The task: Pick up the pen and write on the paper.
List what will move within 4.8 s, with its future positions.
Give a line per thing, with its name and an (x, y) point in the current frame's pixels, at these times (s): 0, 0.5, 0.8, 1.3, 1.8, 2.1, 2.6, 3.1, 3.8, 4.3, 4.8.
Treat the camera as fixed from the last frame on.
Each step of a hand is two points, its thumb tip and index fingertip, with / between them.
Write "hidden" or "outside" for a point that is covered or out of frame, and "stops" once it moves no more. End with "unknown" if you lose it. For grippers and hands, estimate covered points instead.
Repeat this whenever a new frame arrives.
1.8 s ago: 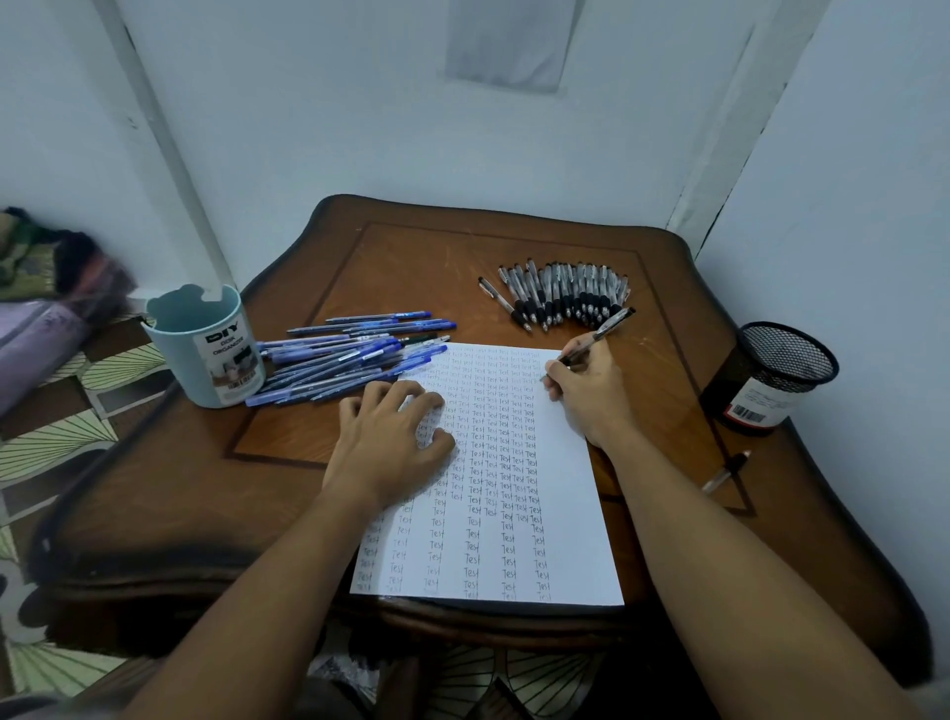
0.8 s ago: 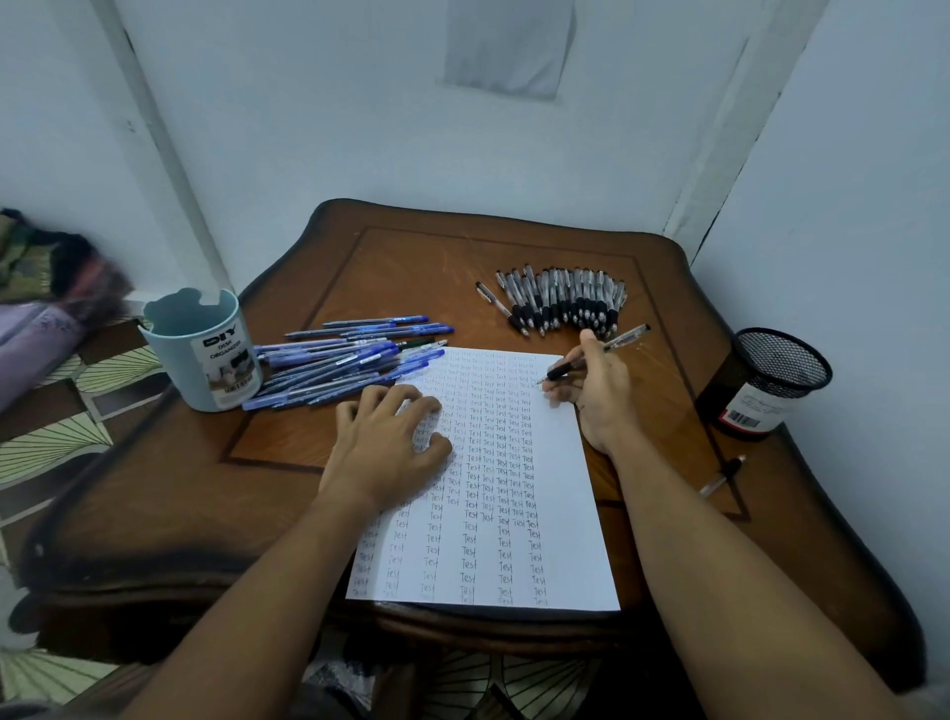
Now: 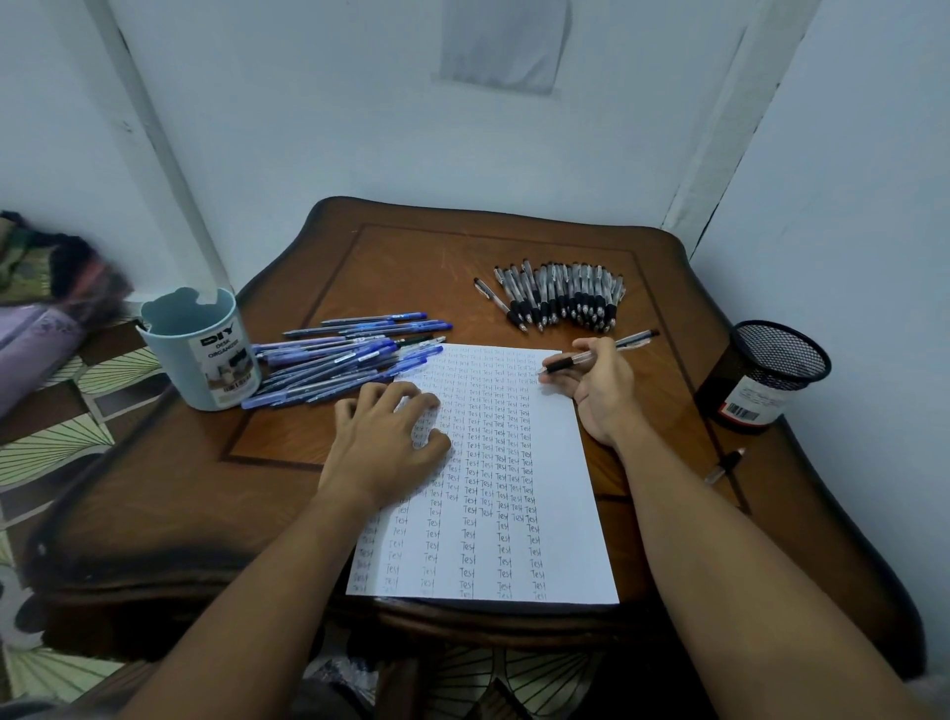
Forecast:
black-grip clear pen: (600, 352) (575, 308) (560, 277) hidden hidden hidden hidden hidden hidden hidden hidden
black-grip clear pen: (714, 475) (714, 475) (714, 475) (714, 475) (714, 475) (714, 475) (690, 488) (609, 371) (580, 360) (587, 346) (582, 350)
right hand: (583, 348)/(573, 345) (539, 330)/(545, 313) (540, 302)/(543, 311) (536, 310)/(545, 308) (527, 311)/(536, 302) (636, 416)/(606, 417) (678, 497)/(653, 479) (592, 365)/(576, 331) (588, 335)/(590, 340) (548, 378)/(563, 360) (545, 380)/(559, 363)

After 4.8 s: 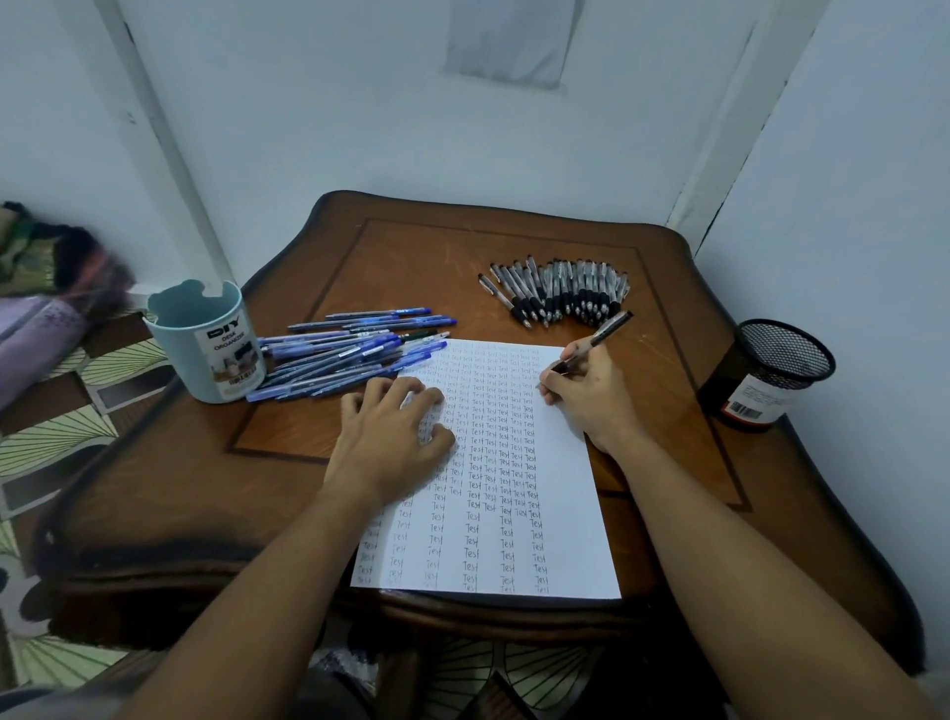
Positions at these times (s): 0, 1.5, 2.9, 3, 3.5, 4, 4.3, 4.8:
black-grip clear pen: (588, 346) (606, 344) (609, 294) (608, 295) hidden hidden hidden hidden
left hand: (446, 421)/(442, 396) (445, 422)/(444, 397) (448, 418)/(446, 395) (447, 419)/(446, 395) (446, 419)/(445, 394) (408, 438)/(415, 406) (404, 429)/(407, 404) (402, 430)/(407, 402)
right hand: (549, 376)/(564, 359) (563, 364)/(575, 355) (594, 287)/(610, 292) (595, 288)/(614, 291) (579, 286)/(592, 285) (508, 360)/(509, 350) (461, 323)/(446, 316) (420, 315)/(406, 301)

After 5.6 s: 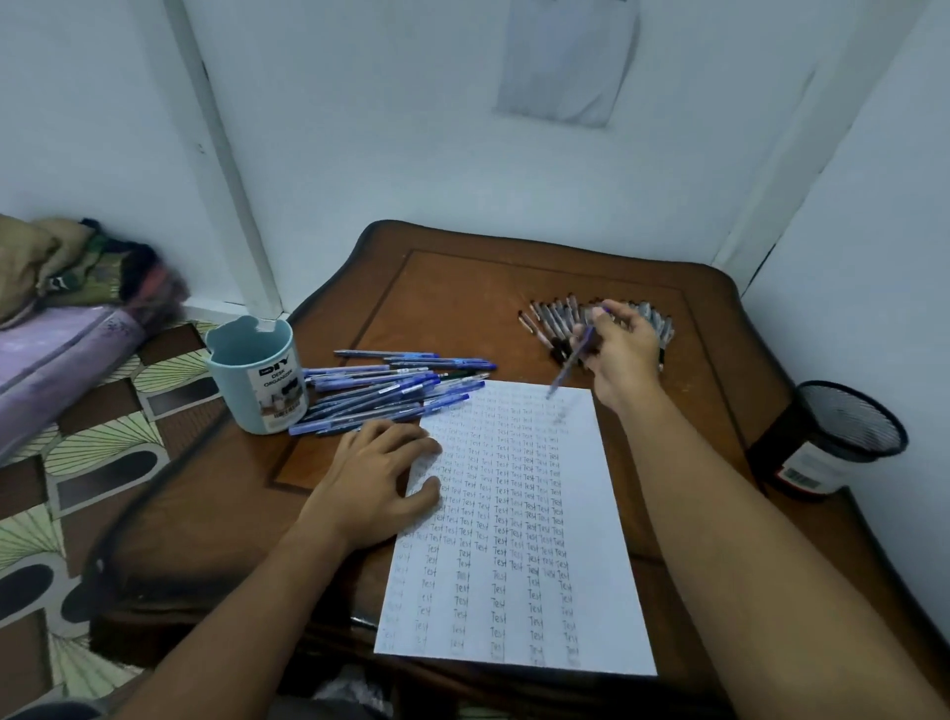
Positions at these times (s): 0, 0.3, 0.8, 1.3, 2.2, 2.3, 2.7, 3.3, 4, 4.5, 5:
blue ballpoint pen: (576, 353) (615, 395) (607, 407) (623, 401) (621, 403) (623, 404) (624, 403) (627, 405) (625, 414) (628, 410) (529, 321)
right hand: (593, 315)/(599, 305) (601, 357)/(608, 341) (613, 361)/(598, 366) (585, 416)/(597, 410) (579, 422)/(596, 412) (579, 421)/(594, 412) (585, 425)/(599, 413) (603, 394)/(603, 410) (632, 390)/(598, 418) (623, 394)/(601, 415) (521, 338)/(523, 347)

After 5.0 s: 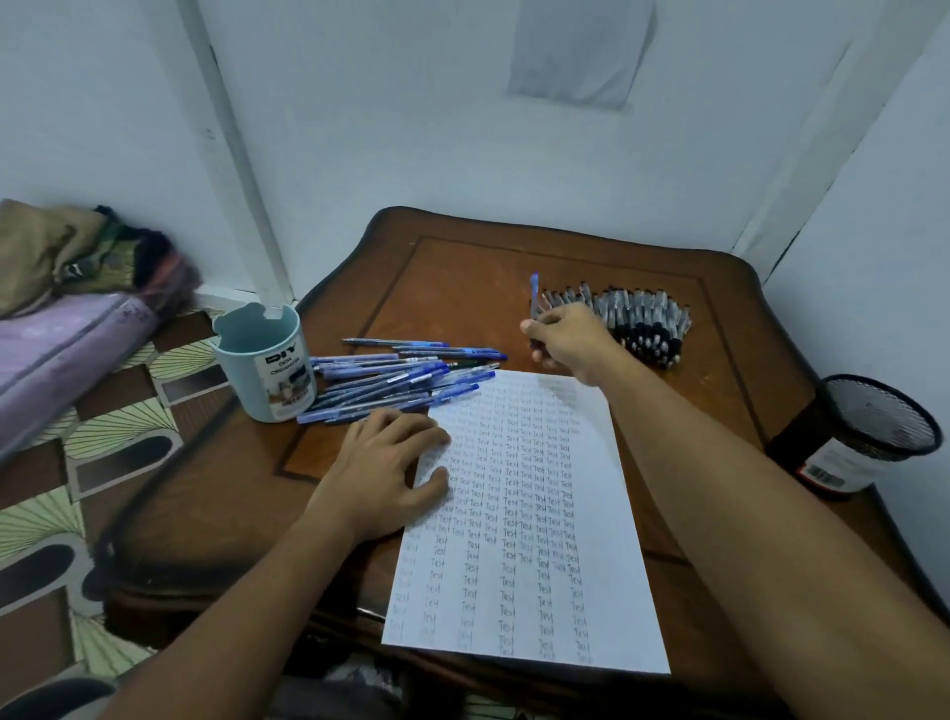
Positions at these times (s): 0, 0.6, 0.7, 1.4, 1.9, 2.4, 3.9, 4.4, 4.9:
blue ballpoint pen: (534, 309) (494, 307) stops
blue ballpoint pen: (395, 343) (395, 343) (395, 343) (395, 343) (395, 343) (395, 343) (594, 381) (618, 405) (632, 404)
right hand: (526, 326)/(527, 336) (493, 307)/(506, 305) (523, 320)/(527, 308) (562, 330)/(560, 318) (536, 316)/(538, 308) (438, 329)/(429, 327) (582, 331)/(574, 320) (630, 366)/(612, 381) (590, 423)/(612, 408)

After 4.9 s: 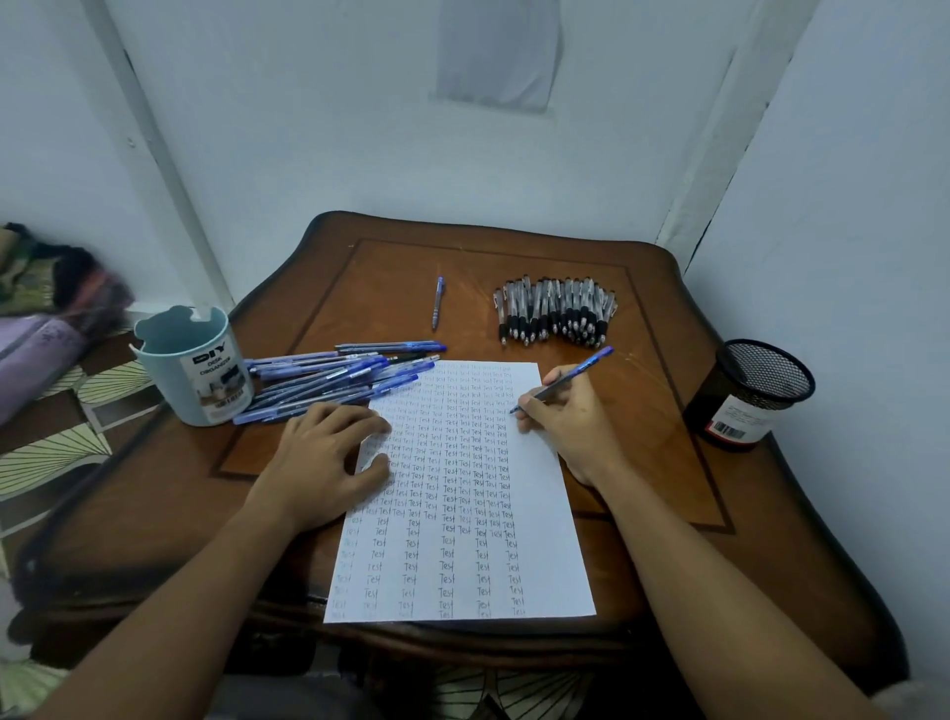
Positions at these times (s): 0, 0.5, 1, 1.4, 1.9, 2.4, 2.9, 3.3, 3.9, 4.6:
blue ballpoint pen: (563, 380) (558, 379) (559, 381) (560, 379) (564, 381) (566, 382) (567, 379) (561, 356) (446, 299) (435, 302)
right hand: (528, 402)/(546, 386) (524, 400)/(539, 386) (526, 403)/(541, 388) (528, 402)/(542, 389) (530, 403)/(545, 387) (561, 372)/(548, 376) (556, 364)/(554, 370) (521, 373)/(534, 356) (440, 303)/(451, 315) (420, 333)/(414, 332)

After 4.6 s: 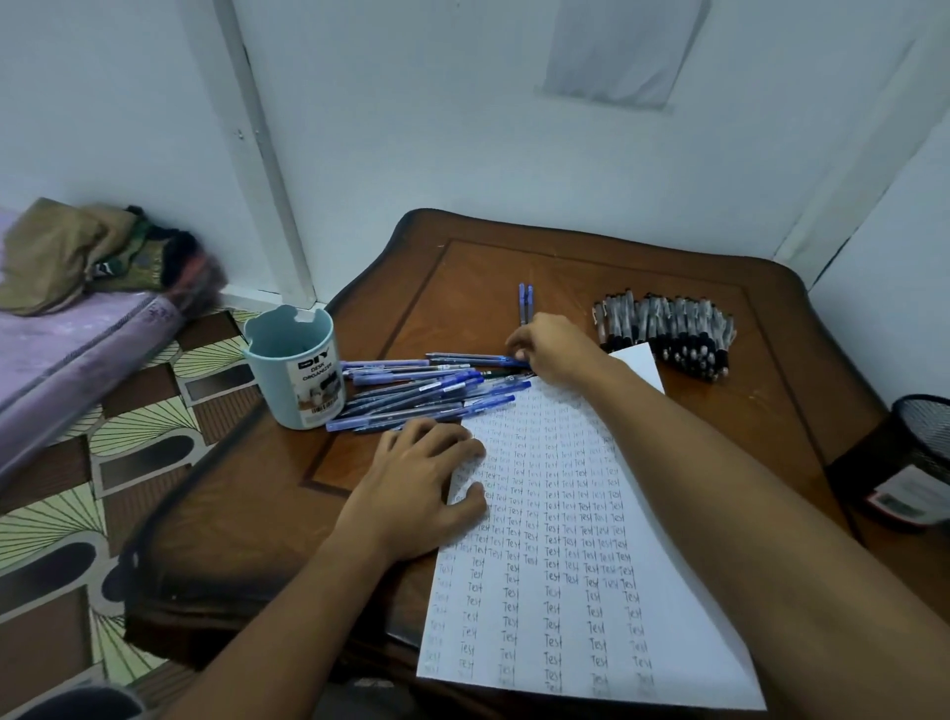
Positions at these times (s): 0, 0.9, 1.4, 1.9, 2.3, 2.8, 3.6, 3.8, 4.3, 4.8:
blue ballpoint pen: (479, 358) (517, 340) (634, 422) (647, 443) (652, 425) (685, 421) (687, 429) (688, 432) (689, 430) (697, 430)
left hand: (484, 485)/(488, 449) (483, 487)/(488, 452) (482, 486)/(486, 453) (503, 503)/(502, 458) (502, 503)/(501, 458) (498, 496)/(500, 452) stops
right hand: (517, 349)/(508, 346) (566, 327)/(559, 313) (619, 364)/(609, 365) (632, 408)/(631, 383) (657, 396)/(646, 401) (634, 443)/(655, 427) (634, 452)/(659, 438) (634, 456)/(659, 438) (634, 454)/(660, 439) (641, 451)/(666, 437)

